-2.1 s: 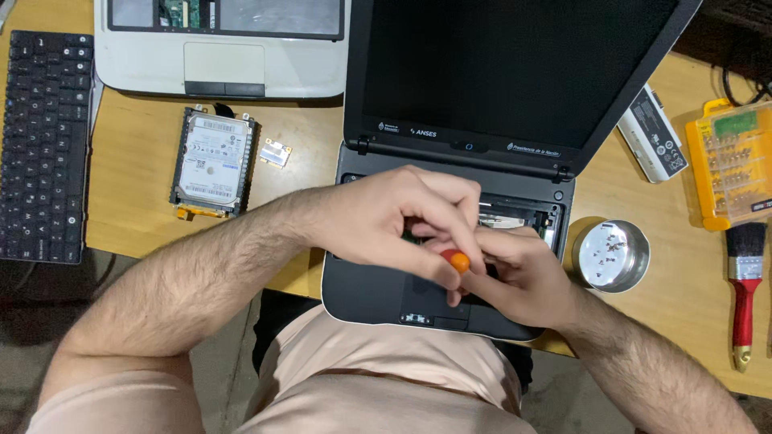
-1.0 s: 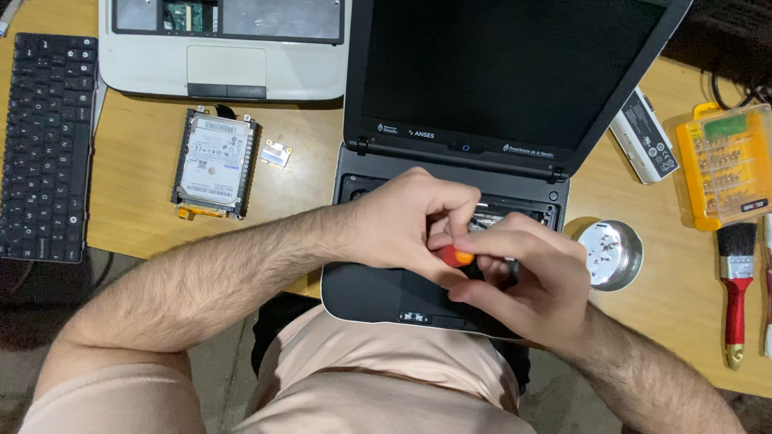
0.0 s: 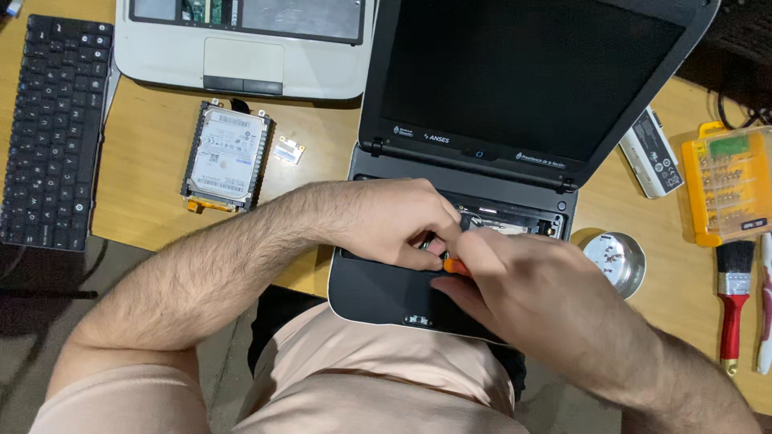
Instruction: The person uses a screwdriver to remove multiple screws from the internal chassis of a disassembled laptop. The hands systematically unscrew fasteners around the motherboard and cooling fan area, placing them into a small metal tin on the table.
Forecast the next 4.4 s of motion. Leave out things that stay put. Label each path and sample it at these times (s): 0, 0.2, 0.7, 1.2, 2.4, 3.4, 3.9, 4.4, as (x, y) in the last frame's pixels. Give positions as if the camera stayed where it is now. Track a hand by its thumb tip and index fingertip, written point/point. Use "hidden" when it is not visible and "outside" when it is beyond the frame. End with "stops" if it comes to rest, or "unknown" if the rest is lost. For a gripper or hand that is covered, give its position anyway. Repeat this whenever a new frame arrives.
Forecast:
orange and red screwdriver: (454, 265) (450, 265) (450, 264) (449, 259) hidden hidden (465, 255) (471, 254)
left hand: (432, 264)/(445, 269) (443, 252)/(423, 252) (444, 255)/(431, 246) (440, 258)/(429, 247) (427, 257)/(425, 240) (427, 263)/(425, 242) (438, 259)/(431, 247) (441, 251)/(440, 250)
right hand: (443, 289)/(460, 243) (455, 268)/(446, 261) (445, 274)/(439, 244) (437, 273)/(448, 245) (450, 270)/(443, 262) (457, 261)/(442, 258) (467, 254)/(454, 248) (469, 254)/(455, 241)

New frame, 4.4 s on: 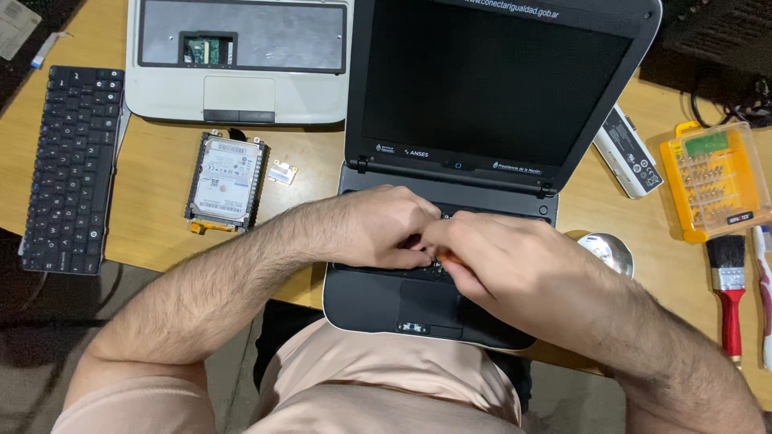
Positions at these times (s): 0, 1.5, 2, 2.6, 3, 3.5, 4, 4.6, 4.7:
orange and red screwdriver: (448, 257) (623, 289) (619, 288) (474, 201) (470, 208) (459, 219) (449, 215) (443, 205) (442, 207)
left hand: (428, 258)/(426, 257) (453, 201)/(430, 201) (426, 194)/(418, 189) (413, 199)/(402, 202) (414, 210)/(393, 203) (416, 213)/(391, 204) (414, 215)/(394, 205) (411, 212)/(421, 191) (414, 212)/(429, 190)
right hand: (446, 257)/(431, 246) (596, 264)/(608, 272) (584, 276)/(572, 283) (438, 206)/(455, 195) (431, 213)/(452, 201) (421, 229)/(438, 211) (430, 232)/(461, 192) (457, 202)/(437, 190) (455, 202)/(442, 194)

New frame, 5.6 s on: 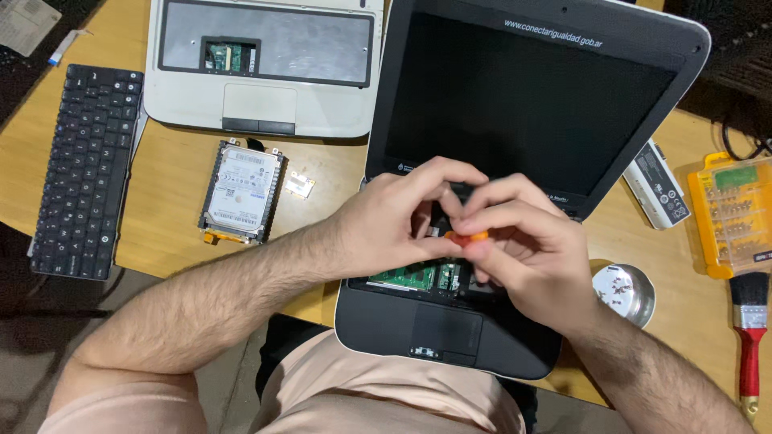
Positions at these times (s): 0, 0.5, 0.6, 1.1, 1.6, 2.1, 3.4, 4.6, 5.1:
orange and red screwdriver: (464, 237) (465, 231) (467, 228) (466, 236) (469, 232) (466, 239) (478, 225) (508, 226) (498, 253)
left hand: (463, 253)/(480, 183) (459, 250)/(486, 180) (456, 249)/(487, 180) (460, 251)/(484, 183) (455, 247)/(483, 183) (464, 252)/(483, 187) (430, 227)/(433, 216) (456, 221)/(455, 217) (452, 219)/(454, 230)
right hand: (465, 244)/(459, 226) (470, 236)/(465, 219) (474, 235)/(478, 221) (473, 236)/(469, 227) (486, 226)/(478, 224) (472, 241)/(458, 226) (471, 229)/(456, 199) (471, 230)/(474, 213) (469, 226)/(460, 219)

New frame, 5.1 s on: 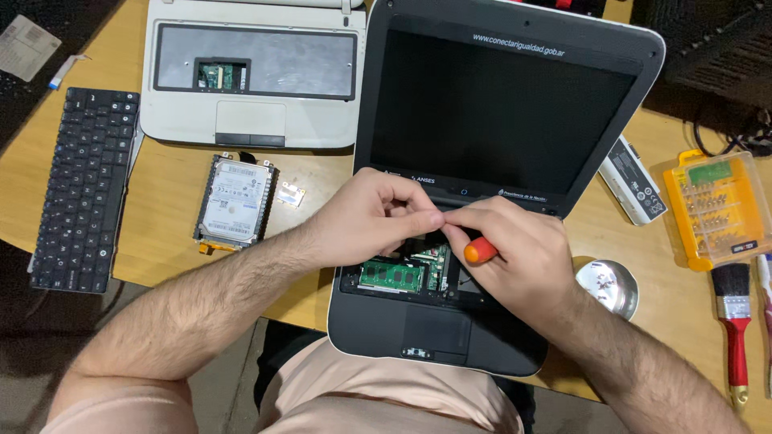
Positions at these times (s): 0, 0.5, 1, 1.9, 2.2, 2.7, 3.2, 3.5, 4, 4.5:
orange and red screwdriver: (480, 251) (571, 270) (635, 317) (590, 317) (468, 289) (382, 259) (378, 273) (371, 280) (356, 283) (348, 276)
left hand: (436, 220)/(438, 230) (425, 203)/(419, 212) (437, 211)/(413, 219) (368, 211)/(347, 233) (341, 289)/(335, 270) (351, 300)/(333, 270) (350, 297)/(331, 278) (351, 293)/(331, 277) (349, 295)/(332, 276) (343, 281)/(341, 240)
right hand: (451, 226)/(443, 220) (538, 256)/(541, 250) (612, 308)/(615, 302) (600, 307)/(548, 293) (455, 297)/(442, 252) (361, 277)/(374, 248) (353, 288)/(371, 258) (344, 295)/(368, 268) (349, 298)/(348, 282) (358, 272)/(339, 270)

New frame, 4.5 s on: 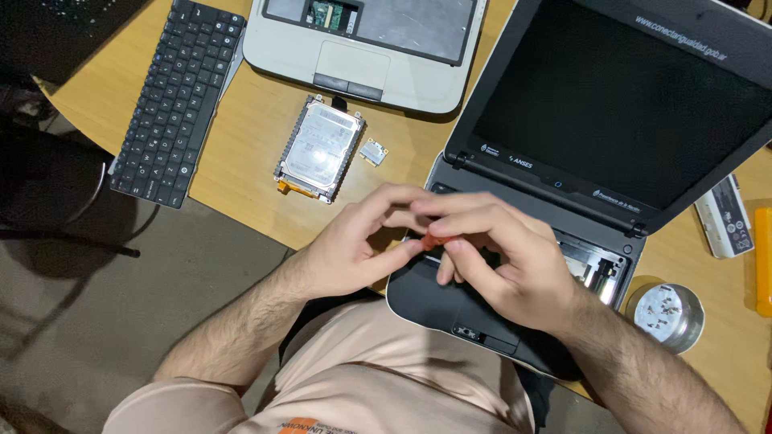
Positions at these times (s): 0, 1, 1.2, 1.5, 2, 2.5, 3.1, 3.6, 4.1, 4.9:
orange and red screwdriver: (434, 241) (439, 250) (435, 242) (432, 251) (435, 245) (435, 243) (440, 240) (438, 247) (439, 237) (450, 227)
left hand: (421, 246)/(430, 205) (438, 262)/(431, 197) (428, 252)/(435, 190) (423, 257)/(440, 192) (426, 253)/(440, 194) (427, 255)/(438, 192) (427, 255)/(440, 198) (430, 259)/(436, 201) (424, 251)/(431, 201) (403, 224)/(427, 212)
right hand: (451, 239)/(434, 233) (432, 261)/(421, 246) (442, 248)/(427, 229) (441, 247)/(421, 241) (445, 249)/(433, 237) (434, 260)/(421, 236) (450, 248)/(434, 228) (431, 265)/(431, 223) (441, 250)/(436, 222) (445, 239)/(432, 205)

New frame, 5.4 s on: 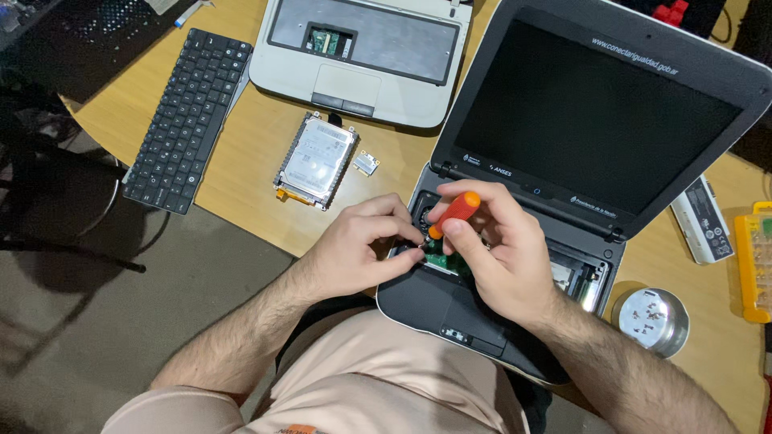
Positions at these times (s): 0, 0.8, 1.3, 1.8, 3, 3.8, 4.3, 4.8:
orange and red screwdriver: (454, 215) (442, 247) (459, 275) (677, 369) (472, 186) (450, 212) (437, 206) (437, 203)
left hand: (420, 252)/(423, 241) (418, 251)/(409, 249) (433, 259)/(413, 251) (428, 233)/(421, 212) (407, 237)/(416, 216) (406, 254)/(408, 235) (414, 236)/(412, 207) (418, 211)/(438, 199)
right hand: (449, 221)/(441, 192) (417, 250)/(410, 241) (452, 280)/(447, 271) (641, 342)/(649, 346) (445, 195)/(455, 183) (430, 223)/(453, 180) (427, 216)/(425, 186) (445, 204)/(428, 179)

